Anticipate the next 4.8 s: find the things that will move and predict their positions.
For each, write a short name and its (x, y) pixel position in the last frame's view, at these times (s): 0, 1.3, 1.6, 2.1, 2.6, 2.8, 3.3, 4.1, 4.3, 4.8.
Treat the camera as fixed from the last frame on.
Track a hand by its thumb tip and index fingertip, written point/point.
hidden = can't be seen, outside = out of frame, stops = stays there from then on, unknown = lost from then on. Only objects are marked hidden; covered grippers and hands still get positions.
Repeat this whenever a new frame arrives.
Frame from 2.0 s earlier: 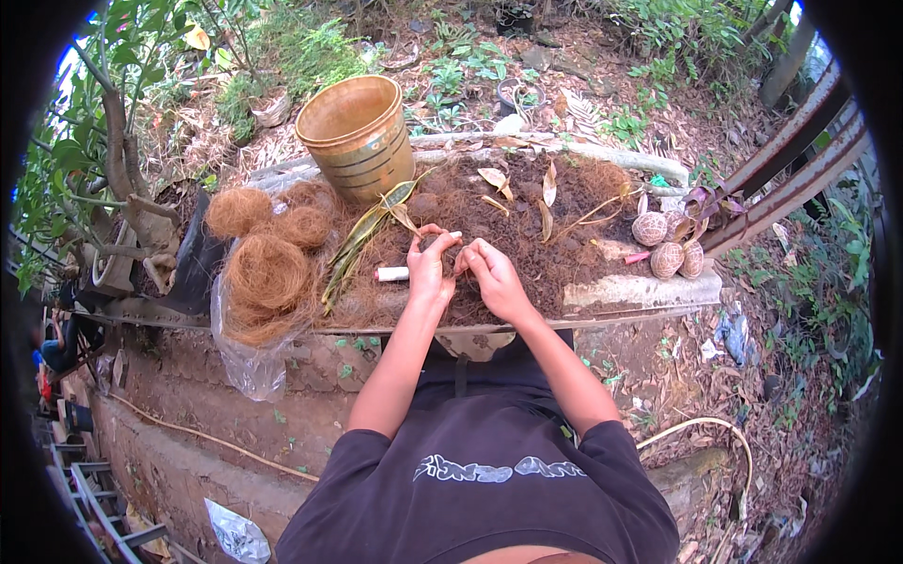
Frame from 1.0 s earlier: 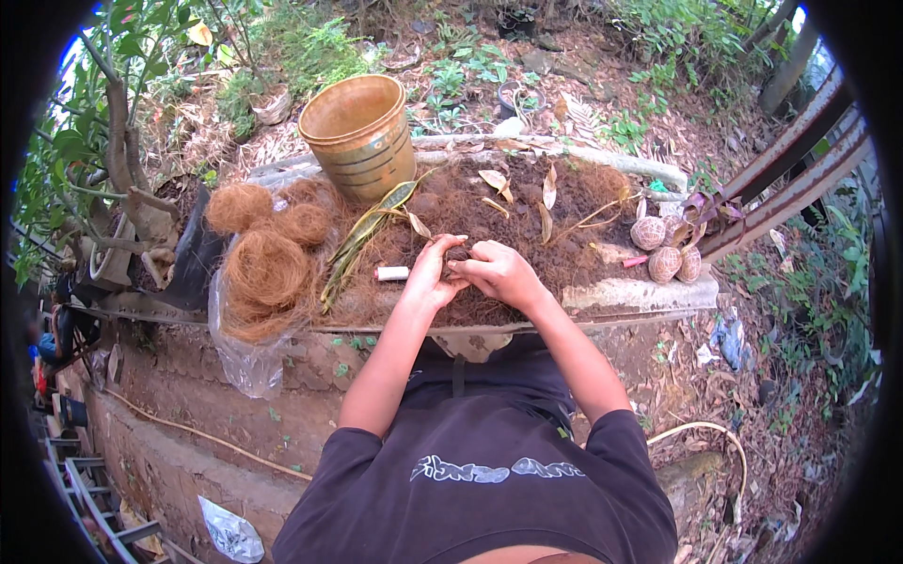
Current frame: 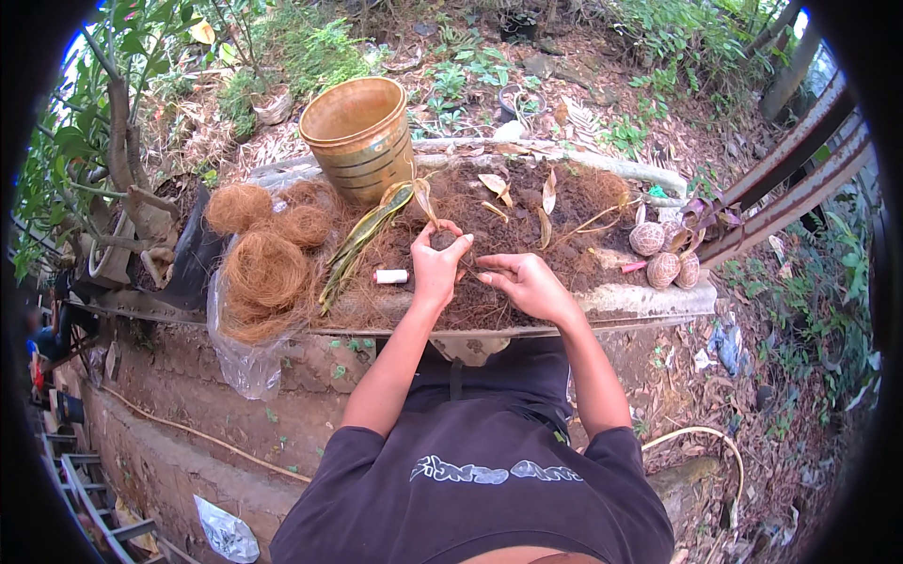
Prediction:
soil ball with leafy plant cutting: (442, 243) (383, 259) (398, 255) (435, 255) (433, 253) (418, 240) (374, 256) (449, 250) (455, 257) (459, 259)
left hand: (467, 234)/(454, 229) (410, 258)/(394, 249) (387, 229)/(394, 232) (430, 226)/(432, 228) (435, 222)/(429, 228) (409, 208)/(411, 214) (355, 229)/(360, 232) (438, 234)/(449, 216) (429, 244)/(419, 213) (432, 241)/(426, 215)
right hand: (486, 277)/(482, 268) (487, 174)/(484, 190) (427, 224)/(432, 211) (443, 270)/(435, 254) (443, 265)/(440, 252) (447, 233)/(444, 224) (422, 199)/(417, 191) (464, 233)/(453, 204) (479, 228)/(451, 224) (459, 239)/(447, 249)

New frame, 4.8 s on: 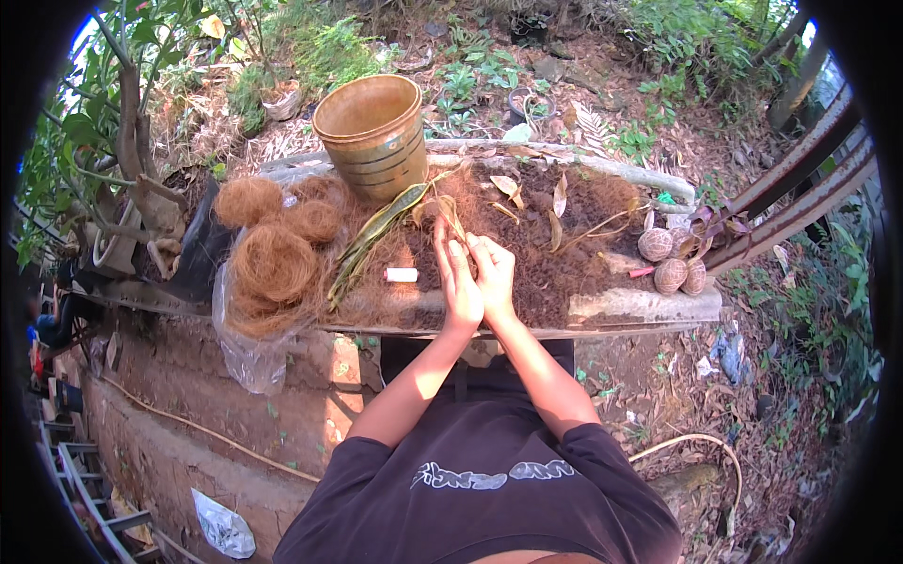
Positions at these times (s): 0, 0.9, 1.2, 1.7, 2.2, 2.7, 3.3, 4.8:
soil ball with leafy plant cutting: (470, 259) (454, 250) (458, 254) (465, 251) (466, 258) (473, 262) (473, 266) (449, 271)
left hand: (444, 241)/(438, 215) (434, 215)/(445, 221) (445, 220)/(456, 227) (446, 222)/(462, 227) (452, 223)/(461, 235) (466, 225)/(474, 236) (472, 229)/(475, 243) (444, 241)/(448, 256)
right hand: (471, 239)/(458, 250) (470, 270)/(470, 223) (473, 270)/(463, 253) (470, 271)/(465, 258) (470, 280)/(465, 257) (484, 280)/(474, 255) (482, 287)/(469, 262) (458, 289)/(462, 241)

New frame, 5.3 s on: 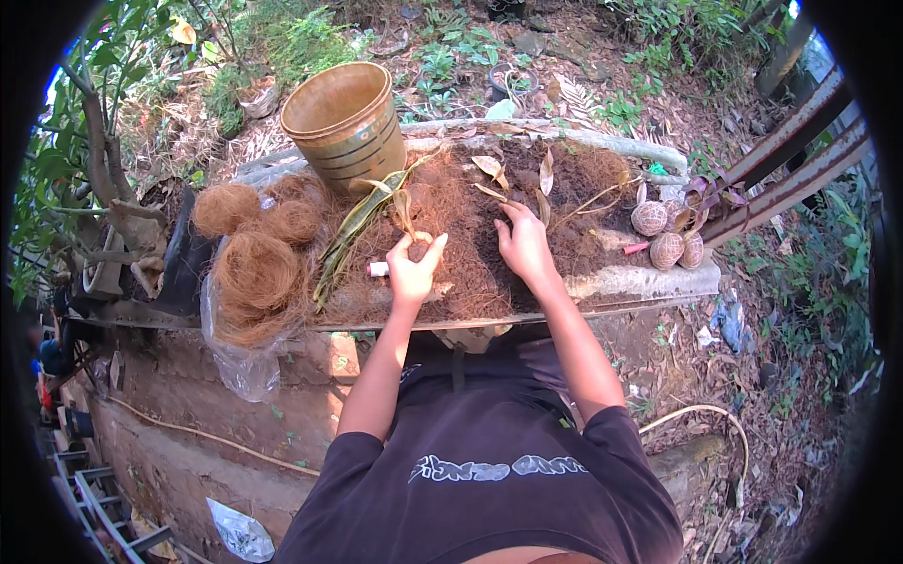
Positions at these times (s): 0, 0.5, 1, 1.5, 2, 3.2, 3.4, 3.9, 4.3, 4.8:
soil ball with leafy plant cutting: (419, 251) (421, 259) (419, 259) (420, 257) (434, 250) (403, 286) (406, 280) (405, 279) (420, 269) (451, 268)
left hand: (442, 237)/(433, 243) (443, 246)/(434, 251) (442, 246)/(434, 251) (443, 245)/(435, 250) (458, 237)/(449, 242) (422, 269)/(419, 272) (426, 265)/(421, 268) (425, 262)/(423, 265) (432, 249)/(434, 256) (420, 233)/(464, 242)
right hand: (495, 223)/(500, 207) (493, 231)/(490, 218) (519, 211)/(518, 198) (513, 218)/(512, 204) (505, 234)/(511, 215) (458, 298)/(452, 266) (456, 295)/(445, 270) (479, 291)/(474, 269) (501, 287)/(486, 272) (507, 231)/(495, 223)

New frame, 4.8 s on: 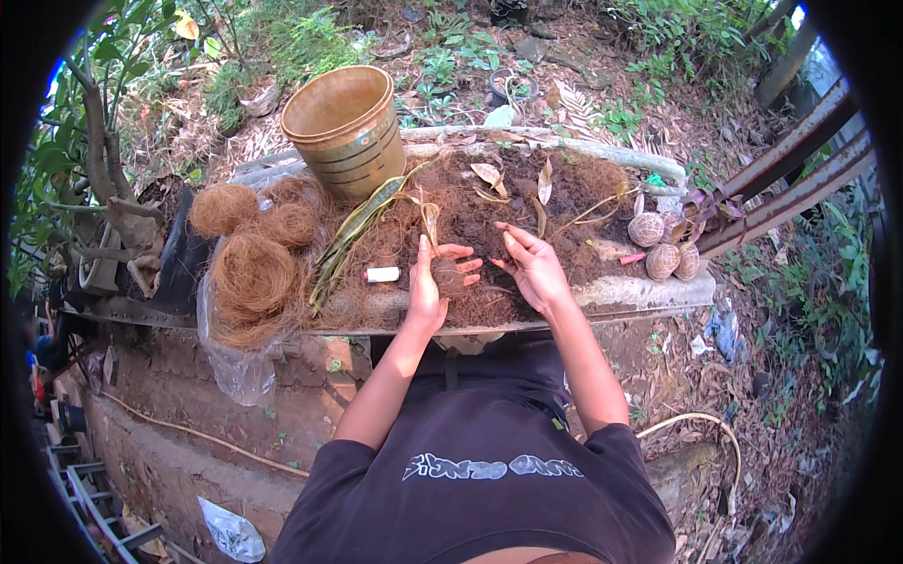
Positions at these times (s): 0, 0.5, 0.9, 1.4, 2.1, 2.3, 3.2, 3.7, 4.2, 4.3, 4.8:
left hand: (417, 240)/(460, 250) (410, 235)/(462, 244) (427, 233)/(456, 235) (442, 237)/(468, 249) (438, 236)/(468, 242) (439, 244)/(462, 243) (449, 237)/(476, 239) (448, 224)/(467, 235) (444, 218)/(459, 225) (443, 215)/(461, 229) (441, 228)/(459, 232)
right hand: (504, 239)/(492, 231) (457, 284)/(446, 257) (456, 286)/(449, 245) (482, 225)/(479, 208) (458, 286)/(455, 255) (469, 265)/(463, 239) (453, 291)/(455, 251) (463, 280)/(454, 249) (459, 274)/(451, 242) (457, 271)/(449, 245) (459, 269)/(451, 251)

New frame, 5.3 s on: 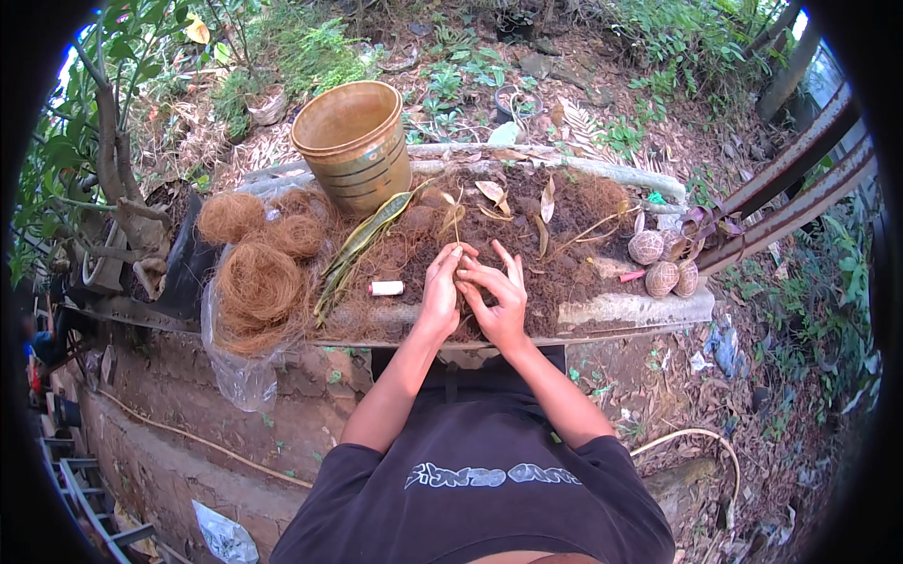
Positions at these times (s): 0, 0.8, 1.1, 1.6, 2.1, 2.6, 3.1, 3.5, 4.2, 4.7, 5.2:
soil ball with leafy plant cutting: (464, 282) (461, 284) (458, 285) (457, 278) (458, 273) (459, 266) stops
left hand: (454, 248)/(467, 253) (453, 243)/(464, 254) (458, 244)/(467, 253) (449, 238)/(463, 244) (446, 236)/(467, 243) (444, 233)/(467, 233) (429, 233)/(447, 235) (437, 243)/(456, 241) (444, 239)/(460, 234) stops
right hand: (459, 284)/(459, 274) (456, 308)/(445, 272) (458, 307)/(443, 273) (458, 295)/(449, 261) (459, 290)/(456, 256) (461, 290)/(460, 248) (451, 292)/(459, 252) (451, 294)/(451, 254) (455, 283)/(460, 241) (456, 286)/(461, 249) (451, 289)/(452, 254)

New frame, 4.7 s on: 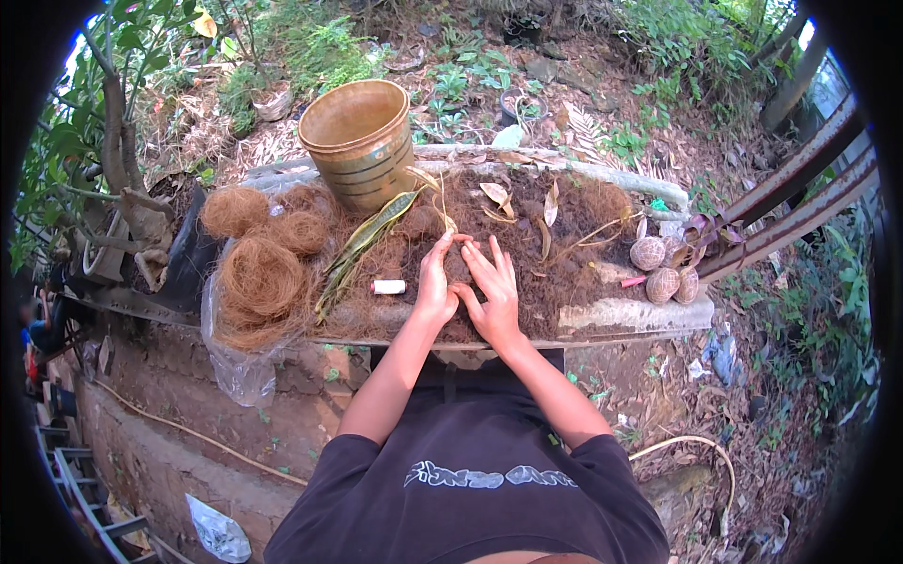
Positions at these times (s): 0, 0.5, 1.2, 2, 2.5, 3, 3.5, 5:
soil ball with leafy plant cutting: (459, 266) (458, 267) (473, 273) (480, 281) (475, 276) (470, 261) (466, 262) (431, 262)
left hand: (443, 235)/(462, 239) (447, 236)/(461, 237) (466, 242)/(475, 250) (473, 255)/(482, 260) (477, 255)/(434, 222) (459, 233)/(460, 216) (469, 240)/(473, 239) (439, 247)/(444, 247)
right hand: (459, 287)/(464, 250) (454, 290)/(455, 255) (505, 248)/(490, 224) (516, 229)/(475, 221) (486, 239)/(458, 256) (480, 227)/(459, 230) (497, 221)/(481, 209) (493, 248)/(496, 226)

